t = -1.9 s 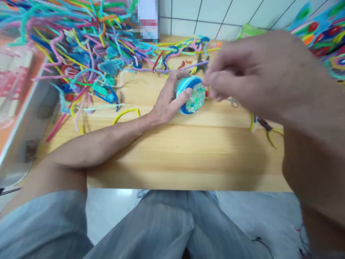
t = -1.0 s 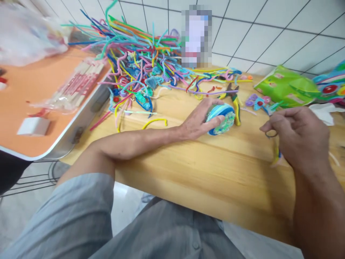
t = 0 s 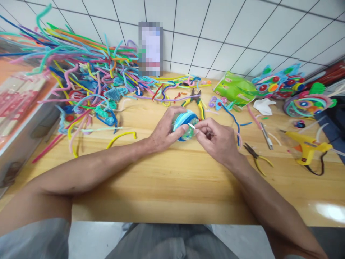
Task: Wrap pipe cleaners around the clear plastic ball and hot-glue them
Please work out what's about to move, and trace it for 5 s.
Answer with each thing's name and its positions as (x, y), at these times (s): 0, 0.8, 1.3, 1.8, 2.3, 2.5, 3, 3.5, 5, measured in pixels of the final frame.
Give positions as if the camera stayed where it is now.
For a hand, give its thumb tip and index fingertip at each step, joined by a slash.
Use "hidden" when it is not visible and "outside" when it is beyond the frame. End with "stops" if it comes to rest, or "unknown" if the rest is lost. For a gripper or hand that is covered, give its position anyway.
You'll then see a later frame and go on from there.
small metal scissors: (196, 129) (196, 127) (196, 128) (195, 129) (199, 125) (214, 115) (218, 126) stops
yellow hot glue gun: (307, 147) (307, 147) (307, 147) (307, 147) (307, 147) (307, 147) (307, 147) (311, 147) (225, 130)
right hand: (197, 131)/(196, 133) (196, 130)/(194, 131) (194, 130)/(194, 132) (193, 131)/(193, 134) (199, 126)/(198, 128) (213, 118)/(212, 118) (281, 137)/(281, 144) (293, 149)/(297, 153) (214, 134)/(216, 132)

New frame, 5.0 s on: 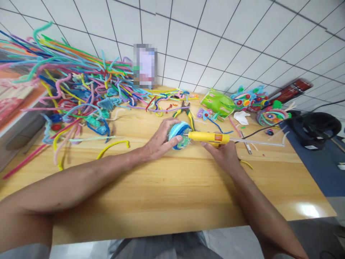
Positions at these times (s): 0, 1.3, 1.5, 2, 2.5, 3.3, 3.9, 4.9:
yellow hot glue gun: (211, 137) (215, 152) (216, 152) stops
right hand: (202, 142)/(204, 140) (205, 148)/(199, 146) stops

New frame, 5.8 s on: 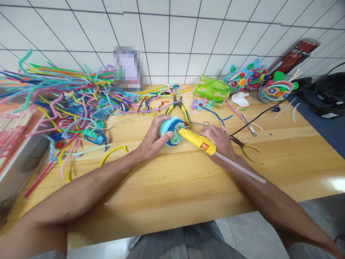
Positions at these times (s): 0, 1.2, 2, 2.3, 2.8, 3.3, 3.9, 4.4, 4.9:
yellow hot glue gun: (199, 142) (199, 143) (200, 142) (200, 140) (201, 139) (201, 138) (202, 140) (200, 141) (207, 137)
right hand: (200, 137)/(196, 138) (199, 139)/(196, 140) (199, 140)/(198, 141) (200, 138)/(200, 140) (199, 136)/(201, 138) (201, 135)/(202, 139) (201, 137)/(201, 139) (200, 138)/(199, 140) (202, 136)/(204, 138)

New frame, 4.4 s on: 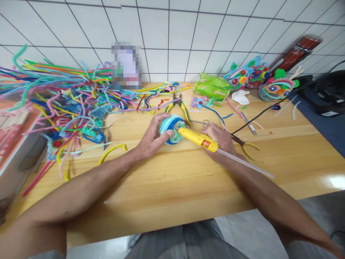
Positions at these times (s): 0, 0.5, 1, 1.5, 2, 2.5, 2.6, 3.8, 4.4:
small metal scissors: (203, 123) (203, 123) (203, 123) (203, 123) (203, 123) (201, 120) (205, 115) (181, 135) (182, 136)
yellow hot glue gun: (200, 140) (207, 136) (251, 128) (280, 123) stops

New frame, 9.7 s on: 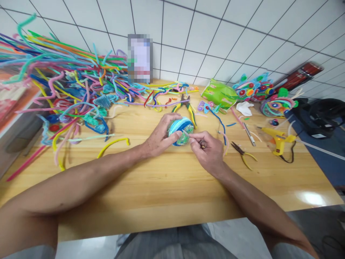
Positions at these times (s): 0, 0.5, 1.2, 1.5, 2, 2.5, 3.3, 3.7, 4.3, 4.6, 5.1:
small metal scissors: (194, 138) (192, 138) (191, 139) (192, 139) (193, 140) (204, 146) (209, 144) stops
small bunch of blue, yellow and pink pipe cleaners: (225, 140) (225, 140) (225, 140) (225, 140) (225, 140) (225, 140) (225, 140) (225, 140) (225, 143) (236, 141) (236, 134)
right hand: (191, 139)/(188, 139) (190, 139)/(187, 139) (189, 140)/(186, 140) (188, 141)/(187, 140) (188, 142)/(188, 141) (198, 148)/(199, 146) outside/(341, 242) (303, 198)/(289, 199) (228, 143)/(229, 145) (236, 133)/(239, 140) (227, 138)/(228, 144)

